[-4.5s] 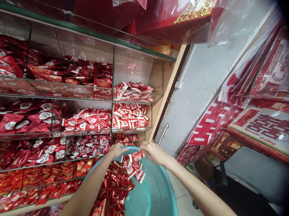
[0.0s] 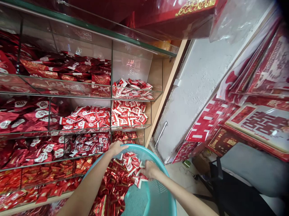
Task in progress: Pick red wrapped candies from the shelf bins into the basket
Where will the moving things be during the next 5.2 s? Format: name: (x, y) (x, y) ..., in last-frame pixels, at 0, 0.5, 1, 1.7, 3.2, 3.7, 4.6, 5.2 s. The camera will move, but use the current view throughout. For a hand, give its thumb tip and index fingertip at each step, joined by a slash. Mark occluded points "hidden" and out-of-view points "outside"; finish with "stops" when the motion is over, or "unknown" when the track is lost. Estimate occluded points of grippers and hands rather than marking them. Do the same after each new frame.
teal plastic basket: (130, 184) (130, 183) (131, 180) (130, 178) (130, 179) (129, 182) (129, 185) (129, 185)
red and white wrapped candies: hidden hidden hidden hidden (134, 116) (139, 116) (143, 163) (142, 175)
right hand: (142, 171)/(144, 172) (140, 170)/(142, 167) (141, 158)/(145, 159) unknown

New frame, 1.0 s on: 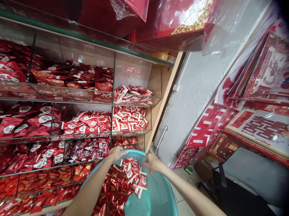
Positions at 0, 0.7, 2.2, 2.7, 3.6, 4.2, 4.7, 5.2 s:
teal plastic basket: (131, 188) (130, 185) (130, 186) (129, 190) (129, 193) stops
red and white wrapped candies: hidden hidden (134, 120) (139, 120) (143, 169) (142, 182) (137, 183) (149, 171)

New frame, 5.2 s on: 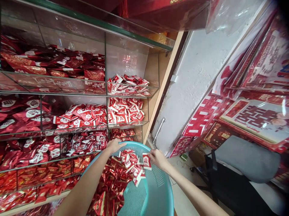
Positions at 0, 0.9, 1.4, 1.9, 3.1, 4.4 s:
teal plastic basket: (127, 182) (127, 176) (127, 172) (126, 172) (126, 173) (127, 178)
right hand: (148, 154)/(149, 160) (134, 129)/(135, 131) (126, 110)/(117, 99) (120, 107)/(113, 104) (125, 110)/(117, 104) (136, 157)/(128, 153)

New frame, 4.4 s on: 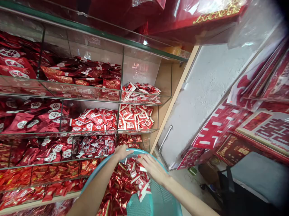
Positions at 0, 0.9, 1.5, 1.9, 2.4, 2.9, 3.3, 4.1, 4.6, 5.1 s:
left hand: (134, 151)/(128, 152) (133, 151)/(128, 151) (134, 151)/(128, 151) (134, 151)/(128, 152) (132, 144)/(129, 150) (131, 144)/(128, 149) (132, 144)/(129, 151) stops
right hand: (144, 166)/(136, 161) (151, 170)/(142, 159) (149, 171)/(142, 161) (145, 166)/(137, 159) (133, 157)/(129, 152) (135, 156)/(130, 153) (142, 158)/(138, 148) (131, 160)/(131, 155) (140, 124)/(141, 124) (134, 124)/(137, 123)

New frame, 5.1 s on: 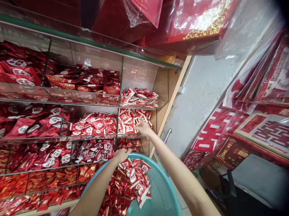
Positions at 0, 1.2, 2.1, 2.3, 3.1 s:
teal plastic basket: (132, 190) (132, 190) (133, 195) stops
bunch of red and white wrapped candies: (133, 128) (134, 126) (145, 141) (139, 169) (141, 176)
right hand: (133, 128)/(136, 126) (136, 123)/(139, 123) (151, 139)/(152, 140) (143, 166)/(146, 167) (148, 174)/(147, 177)

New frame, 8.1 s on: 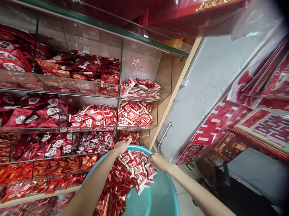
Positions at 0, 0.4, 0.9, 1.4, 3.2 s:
right hand: (152, 162)/(152, 167) (152, 154)/(151, 158) (151, 157)/(150, 157) (139, 114)/(137, 113) (150, 159)/(150, 160)

